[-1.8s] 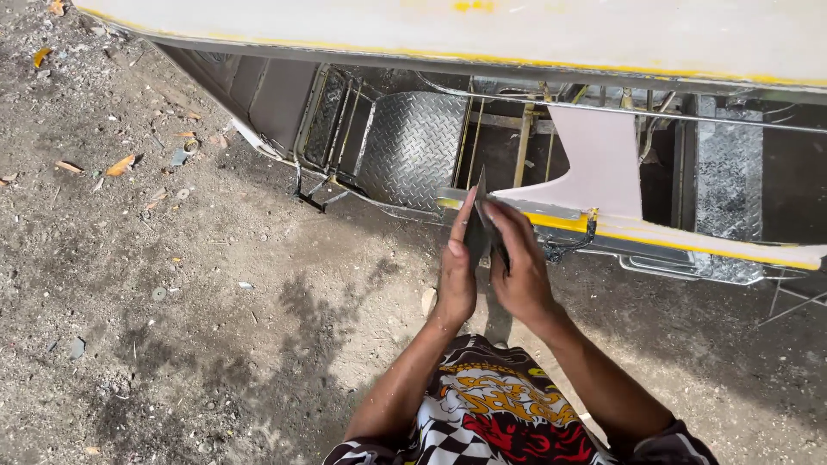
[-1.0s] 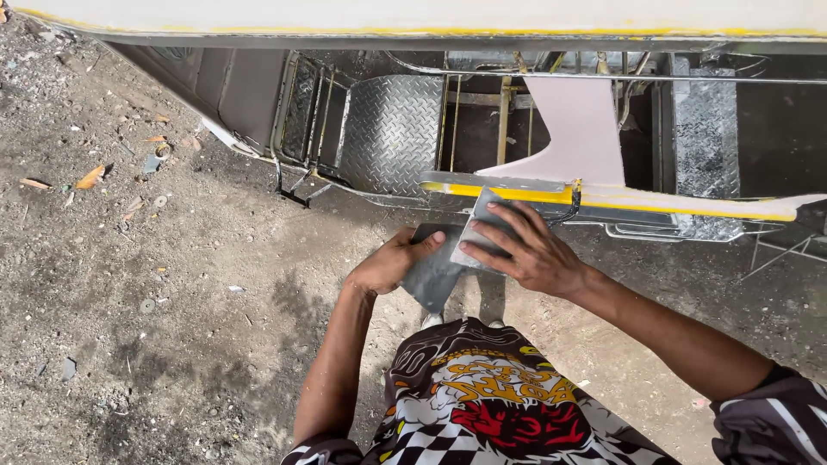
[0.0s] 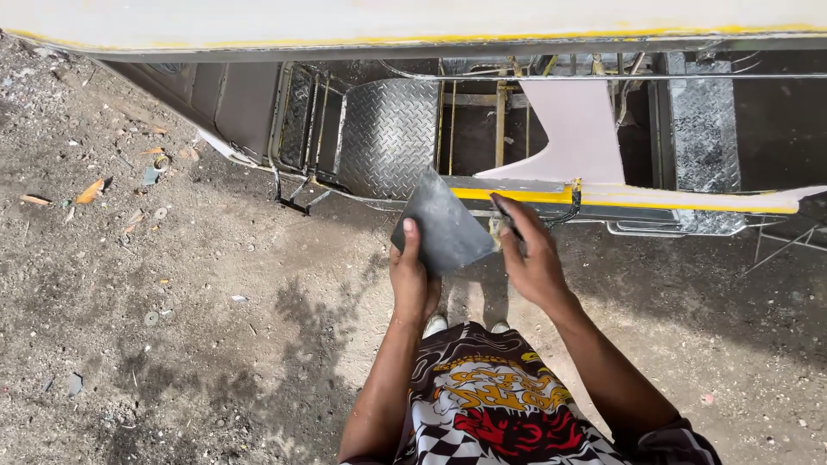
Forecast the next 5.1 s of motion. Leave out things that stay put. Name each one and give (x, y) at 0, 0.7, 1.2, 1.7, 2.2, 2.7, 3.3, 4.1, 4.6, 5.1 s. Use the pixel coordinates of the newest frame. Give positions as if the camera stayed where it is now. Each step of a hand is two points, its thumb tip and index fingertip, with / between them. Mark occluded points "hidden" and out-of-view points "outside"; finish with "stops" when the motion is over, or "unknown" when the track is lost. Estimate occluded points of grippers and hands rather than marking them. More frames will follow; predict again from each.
dark metal putty spreader: (443, 226) (431, 232) (450, 232) (448, 225) (436, 234) (428, 253) (440, 227) (450, 213) (449, 214) (442, 215)
light gray metal putty spreader: (505, 220) (477, 271) (456, 294) (463, 295) (467, 266) (474, 254) (465, 273) (467, 261) (461, 275) (461, 289)
left hand: (411, 222)/(420, 203) (402, 216)/(427, 179) (393, 224)/(443, 182) (388, 250)/(441, 171) (354, 233)/(440, 179) (368, 221)/(453, 207) (396, 205)/(449, 178) (376, 209)/(440, 170) (396, 185)/(446, 163) (384, 200)/(438, 161)
right hand: (503, 239)/(498, 200) (498, 298)/(458, 270) (474, 312)/(435, 283) (473, 304)/(449, 273) (477, 298)/(451, 262) (489, 267)/(455, 259) (475, 298)/(448, 272) (478, 292)/(448, 261) (477, 298)/(444, 285) (480, 310)/(442, 279)

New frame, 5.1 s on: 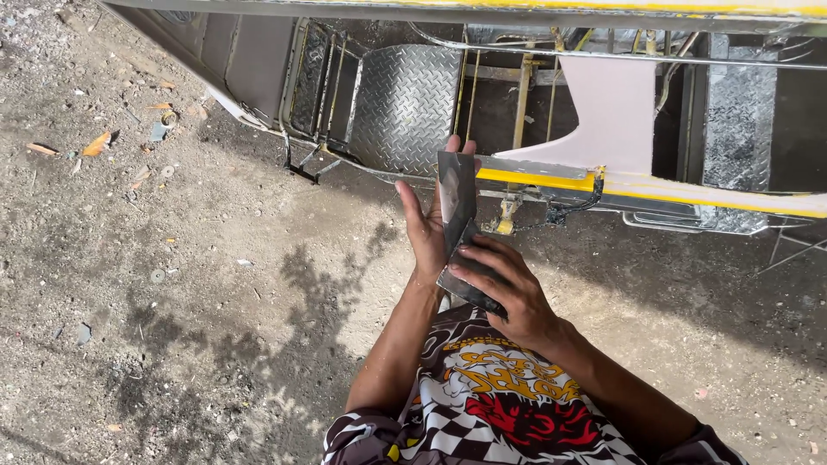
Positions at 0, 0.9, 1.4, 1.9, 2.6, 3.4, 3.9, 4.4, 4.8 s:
dark metal putty spreader: (456, 200) (461, 212) (473, 215) (468, 204) (477, 250) (469, 270) (455, 249) (463, 252) (465, 237)
light gray metal putty spreader: (472, 278) (488, 239) (493, 232) (493, 229) (583, 183) (499, 226) (485, 257) (507, 252) (548, 259)
left hand: (396, 182)/(454, 141) (463, 234)/(468, 177) (480, 241)/(474, 177) (470, 227)/(467, 166) (461, 223)/(473, 233) (450, 225)/(488, 213) (480, 294)/(473, 194) (501, 302)/(471, 200) (485, 270)/(463, 184)
right hand: (489, 299)/(454, 268) (495, 250)/(479, 209) (487, 242)/(485, 201) (492, 248)/(487, 204) (596, 184)/(608, 176) (505, 246)/(508, 239) (485, 280)/(482, 257) (509, 272)/(517, 224) (530, 277)/(535, 255)

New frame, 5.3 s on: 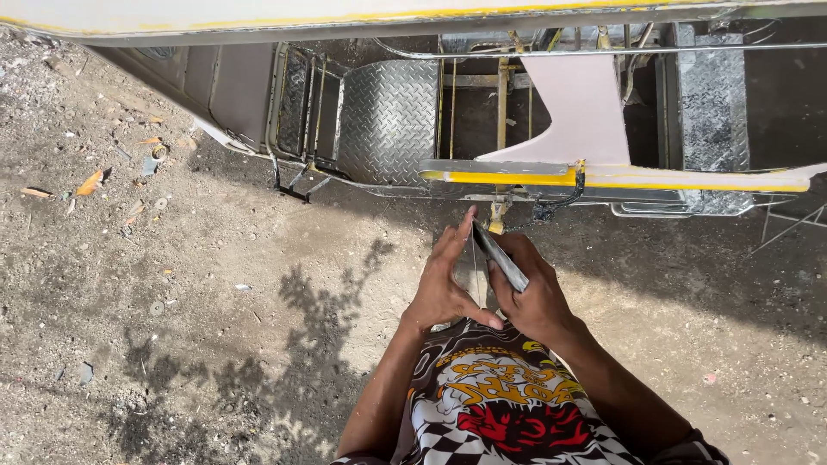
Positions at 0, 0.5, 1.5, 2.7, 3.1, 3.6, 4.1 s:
dark metal putty spreader: (472, 258) (460, 260) (423, 252) (432, 252) (455, 264) (417, 263) (468, 283)
light gray metal putty spreader: (500, 257) (526, 249) (440, 262) (450, 257) (427, 274) (524, 250) (489, 249)
left hand: (504, 324)/(471, 208) (469, 304)/(473, 231) (370, 221)/(428, 184) (401, 225)/(430, 193) (421, 255)/(442, 208) (390, 250)/(415, 204) (488, 287)/(462, 231)
right hand: (494, 265)/(491, 242) (494, 266)/(500, 247) (432, 262)/(432, 228) (446, 255)/(437, 221) (446, 271)/(469, 211) (518, 264)/(523, 253) (486, 263)/(488, 233)

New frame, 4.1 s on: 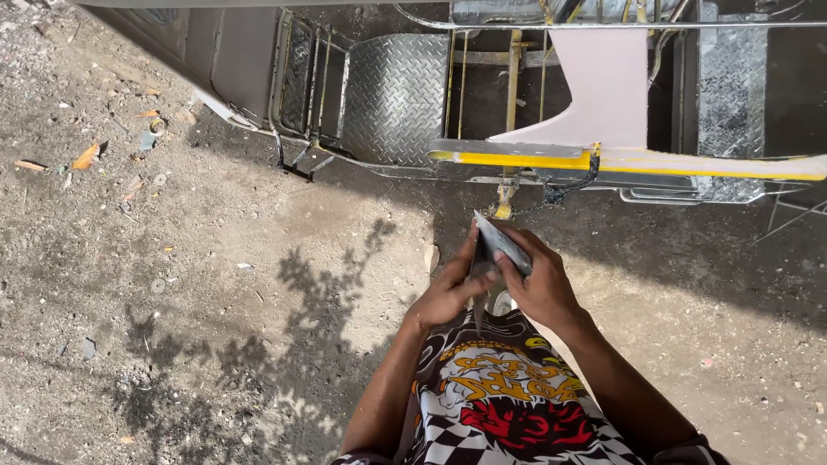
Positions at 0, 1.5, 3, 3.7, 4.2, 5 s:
dark metal putty spreader: (481, 278) (665, 344) (755, 368) outside (826, 319) (763, 311)
light gray metal putty spreader: (501, 243) (699, 392) outside outside outside (763, 211)
left hand: (502, 282)/(472, 225) (679, 331)/(676, 315) (754, 371)/(762, 355) outside outside/(822, 304) (762, 311)/(748, 294)
right hand: (499, 257)/(500, 226) (701, 398)/(697, 391) outside outside outside (764, 223)/(770, 211)

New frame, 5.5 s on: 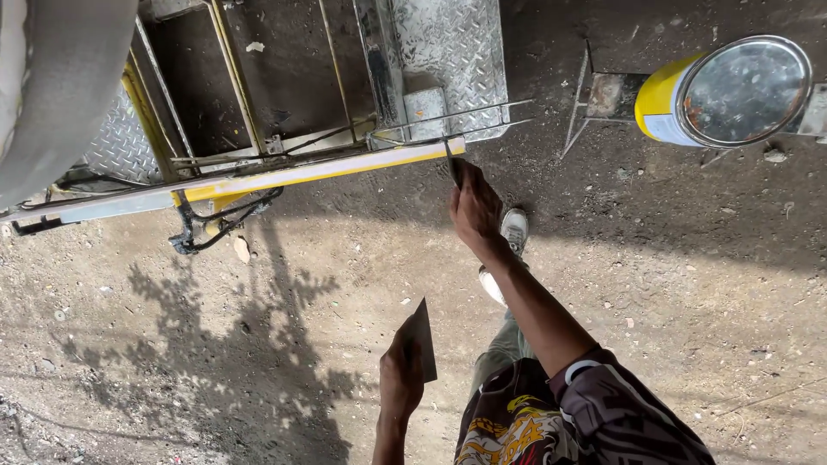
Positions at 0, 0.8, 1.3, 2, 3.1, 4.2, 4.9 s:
dark metal putty spreader: (419, 342) (422, 333) (467, 322) (432, 389) (395, 433) (421, 456) (400, 438)
light gray metal putty spreader: (452, 164) (501, 176) (501, 334) (511, 359) outside outside (473, 452)
left hand: (415, 340)/(412, 314) (417, 332)/(416, 308) (466, 325)/(473, 335) (413, 383)/(416, 362) (360, 426)/(395, 406) outside/(425, 464) (444, 439)/(475, 395)
right hand: (455, 188)/(460, 160) (492, 188)/(506, 177) (514, 333)/(514, 328) (511, 376)/(512, 348) outside outside outside

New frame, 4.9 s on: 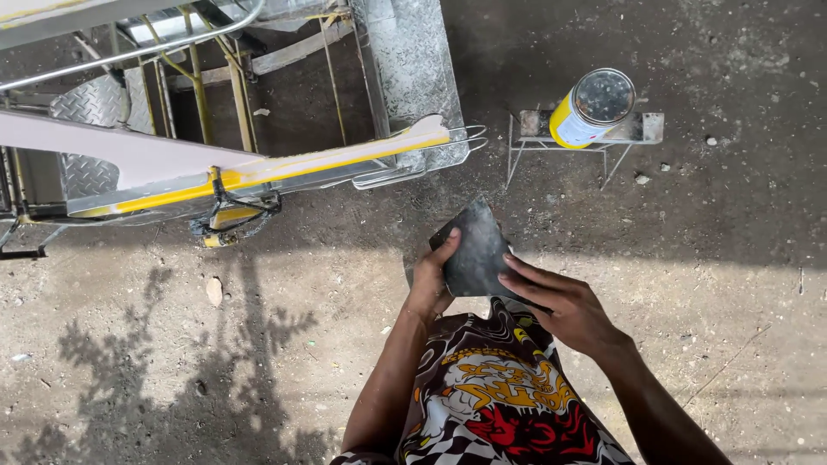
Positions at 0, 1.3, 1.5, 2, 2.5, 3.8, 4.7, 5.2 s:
dark metal putty spreader: (420, 262) (571, 223) (534, 219) (523, 200) (547, 197) (531, 160) (530, 159) (532, 167)
light gray metal putty spreader: (476, 252) (586, 290) (626, 274) (616, 257) (567, 160) (602, 182) (578, 137) hidden
round metal can lid: (605, 96) (605, 96) (605, 96) (605, 96) (553, 115) (603, 150) (590, 131) (590, 131)
left hand: (456, 231)/(472, 227) (566, 208)/(569, 206) (532, 213)/(537, 200) (526, 211)/(530, 191) (540, 188)/(542, 174) (521, 147)/(520, 152) (526, 159)/(527, 146) (531, 173)/(538, 156)
right hand: (530, 300)/(501, 280) (593, 277)/(598, 275) (630, 261)/(635, 253) (619, 247)/(614, 235) (544, 139)/(554, 118) (582, 173)/(588, 168) (580, 141)/(582, 134) (529, 158)/(531, 155)

